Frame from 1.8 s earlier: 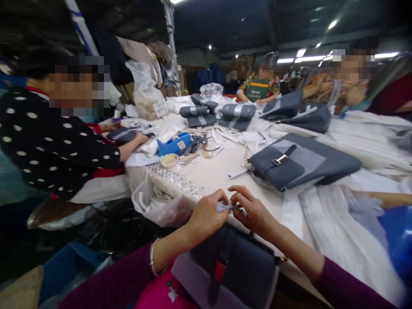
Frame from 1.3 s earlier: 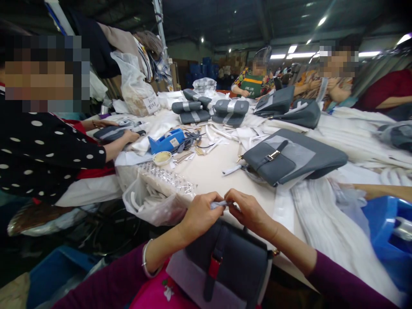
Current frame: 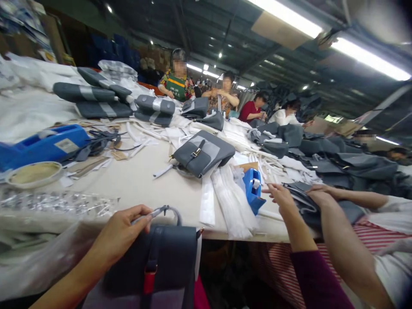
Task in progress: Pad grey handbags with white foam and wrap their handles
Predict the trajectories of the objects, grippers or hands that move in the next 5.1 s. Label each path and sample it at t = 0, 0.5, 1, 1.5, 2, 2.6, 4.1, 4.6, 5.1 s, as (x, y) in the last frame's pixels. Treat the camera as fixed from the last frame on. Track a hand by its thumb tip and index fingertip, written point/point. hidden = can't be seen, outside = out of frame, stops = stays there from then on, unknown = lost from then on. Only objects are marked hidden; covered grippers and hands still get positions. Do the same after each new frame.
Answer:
grey handbag with red clasp: (151, 273) (152, 270) (146, 287) (135, 300) (133, 294) (141, 296) (134, 292) stops
white handle wrapping strip: (151, 214) (152, 214) (146, 221) (147, 220) (145, 224) (138, 240) (143, 215) (143, 216) (131, 230)
piece of clear tape: hidden (262, 189) (261, 219) (152, 217) hidden hidden hidden hidden hidden
left hand: (155, 216)/(149, 228) (153, 219)/(147, 232) (149, 221)/(149, 232) (143, 225)/(149, 201) (140, 223)/(148, 225) (145, 231)/(150, 217) (138, 214)/(144, 216) (137, 216)/(143, 217) (139, 218)/(144, 210)
right hand: (266, 184)/(265, 185) (263, 192)/(265, 191) (259, 215)/(263, 218) (149, 218)/(157, 224) (146, 227)/(155, 226) (156, 222)/(156, 213) (153, 203)/(157, 214) (140, 221)/(150, 227) (146, 216)/(150, 224)

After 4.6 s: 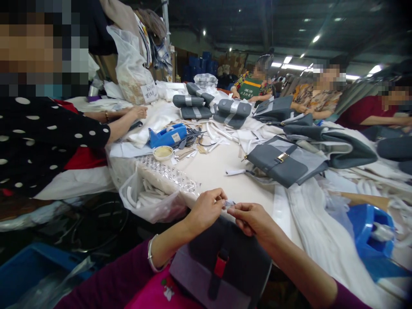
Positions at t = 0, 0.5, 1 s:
white handle wrapping strip: (229, 205) (218, 213) (229, 207)
left hand: (224, 203)/(228, 206) (229, 207)/(229, 200) (223, 205)/(229, 188)
right hand: (228, 209)/(233, 218) (229, 206)/(231, 215) (236, 212)/(225, 200)

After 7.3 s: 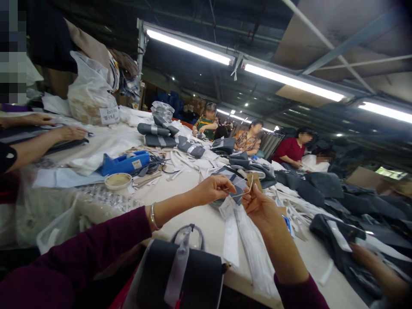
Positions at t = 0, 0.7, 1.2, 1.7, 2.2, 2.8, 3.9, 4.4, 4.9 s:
brown and white hang tags on string: (245, 191) (256, 187) (259, 193) (224, 211) (241, 201) (240, 213) (223, 223) (237, 227) (231, 236)
left hand: (230, 197)/(235, 194) (235, 201)/(242, 203) (240, 193)/(243, 197) (228, 192)/(233, 197) (227, 188)/(227, 193) (245, 181)/(243, 181) (253, 197)/(257, 199) (218, 186)/(219, 185) (219, 193)/(220, 191)
right hand: (252, 183)/(251, 185) (258, 186)/(257, 186) (261, 192)/(261, 194) (248, 203)/(242, 205) (247, 199)/(250, 192) (241, 211)/(240, 206) (247, 199)/(238, 192) (239, 205)/(237, 210) (229, 218)/(226, 215)

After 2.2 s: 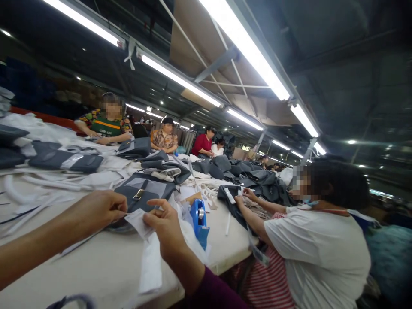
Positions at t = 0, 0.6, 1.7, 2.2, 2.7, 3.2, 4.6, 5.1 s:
brown and white hang tags on string: (139, 221) (137, 240) (96, 283) (127, 267) (118, 289) (157, 253) (169, 294) outside
left hand: (118, 214)/(119, 219) (134, 197)/(132, 198) (140, 217)/(144, 218) (86, 224)/(90, 220) (90, 234)/(93, 229) (87, 278)/(93, 275) outside (94, 294)/(99, 289)
right hand: (143, 218)/(150, 205) (140, 234)/(145, 225) (136, 221)/(129, 214) (127, 234)/(127, 241) (112, 263)/(112, 259) (131, 236)/(131, 240) (140, 270)/(140, 274) outside

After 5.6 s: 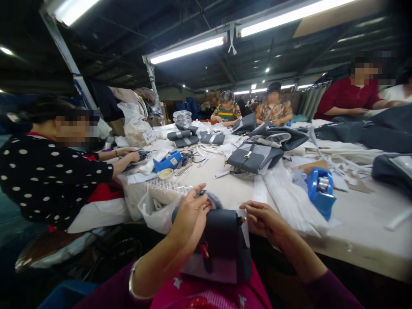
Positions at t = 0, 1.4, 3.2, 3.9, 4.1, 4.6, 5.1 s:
grey handbag with red clasp: (218, 245) (204, 267) (193, 227) (212, 237) (211, 237) (214, 238) (215, 230)
brown and white hang tags on string: hidden (293, 222) hidden (232, 192) (227, 196) (233, 194) (245, 193)
left hand: (210, 197)/(205, 185) (215, 217)/(226, 202) (226, 208)/(228, 209) (221, 189)/(223, 192) (219, 191)/(219, 193) (229, 197)/(236, 189) (239, 191)/(246, 189)

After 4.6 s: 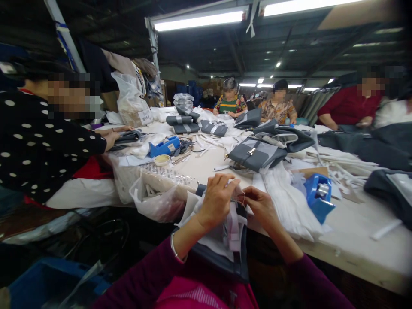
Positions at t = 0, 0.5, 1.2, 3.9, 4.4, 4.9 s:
grey handbag with red clasp: (216, 236) (218, 229) (212, 231) hidden hidden (182, 123)
brown and white hang tags on string: (237, 191) (250, 192) (270, 194) hidden hidden hidden
left hand: (234, 194)/(243, 187) (245, 189)/(253, 187) (237, 194)/(236, 197) unknown
right hand: (239, 197)/(240, 197) (250, 197)/(247, 196) (267, 195)/(264, 195) unknown

